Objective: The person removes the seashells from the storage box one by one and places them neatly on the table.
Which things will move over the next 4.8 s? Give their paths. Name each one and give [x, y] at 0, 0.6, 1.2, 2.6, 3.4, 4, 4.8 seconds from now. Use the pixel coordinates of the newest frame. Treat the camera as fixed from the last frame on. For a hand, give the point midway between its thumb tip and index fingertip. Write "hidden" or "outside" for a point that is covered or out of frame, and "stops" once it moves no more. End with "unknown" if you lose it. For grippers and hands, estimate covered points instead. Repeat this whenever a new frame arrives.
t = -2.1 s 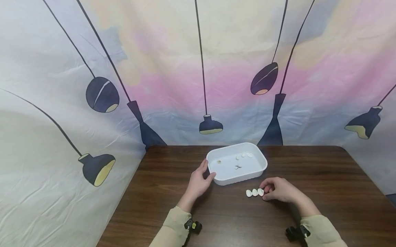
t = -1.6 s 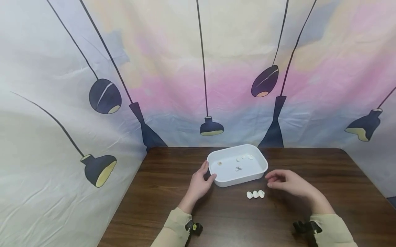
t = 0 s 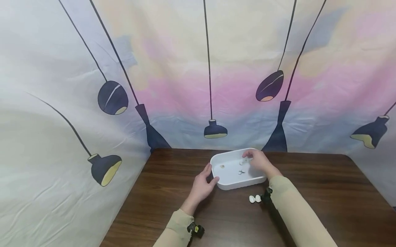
white seashell: [246, 160] [245, 165] [245, 168] [246, 166] [246, 166] [246, 164] [251, 162]

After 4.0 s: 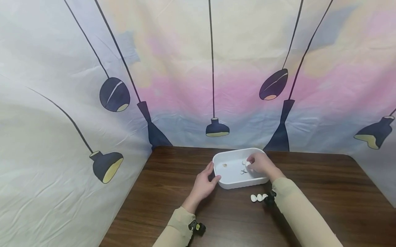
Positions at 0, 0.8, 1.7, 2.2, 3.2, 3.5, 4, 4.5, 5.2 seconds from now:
white seashell: [248, 163] [253, 161] [268, 168] [273, 188] [271, 196] stops
right hand: [244, 165] [249, 162] [263, 169] [268, 190] [267, 198] [267, 198] [266, 198] [267, 198] [268, 192]

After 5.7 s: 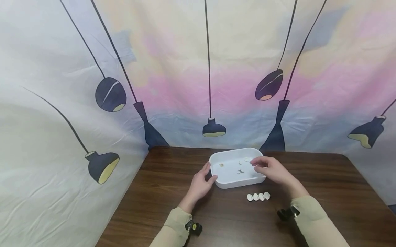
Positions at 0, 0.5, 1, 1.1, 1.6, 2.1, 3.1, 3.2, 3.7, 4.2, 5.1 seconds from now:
right hand: [248, 167] [243, 159] [241, 161] [240, 160] [244, 163] [242, 165] [240, 165] [241, 165] [241, 165] [241, 165] [243, 159]

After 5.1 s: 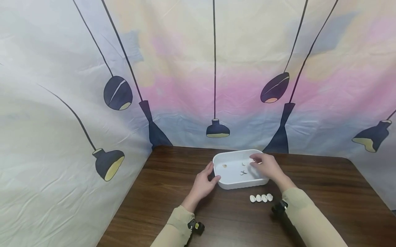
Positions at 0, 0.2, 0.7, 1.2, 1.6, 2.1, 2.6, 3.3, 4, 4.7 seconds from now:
white seashell: [252, 161] [255, 160] [267, 167] [276, 185] [278, 192] [277, 196] stops
right hand: [246, 161] [250, 160] [262, 168] [271, 186] [273, 195] [272, 198] stops

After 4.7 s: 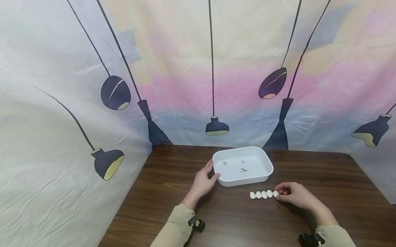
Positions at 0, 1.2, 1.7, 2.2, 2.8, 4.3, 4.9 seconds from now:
right hand: [272, 196] [243, 164] [221, 163] [219, 164] [219, 165] [218, 168] [218, 170]

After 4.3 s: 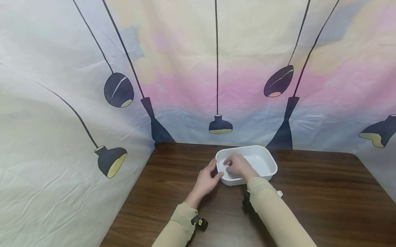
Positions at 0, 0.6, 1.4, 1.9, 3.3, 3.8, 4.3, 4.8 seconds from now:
small tan and white seashell: [226, 165] [226, 167] [226, 168] [227, 167] [228, 166] [227, 167] [236, 159] [281, 181]
right hand: [221, 167] [221, 169] [221, 170] [222, 169] [222, 169] [222, 169] [231, 159] [276, 180]

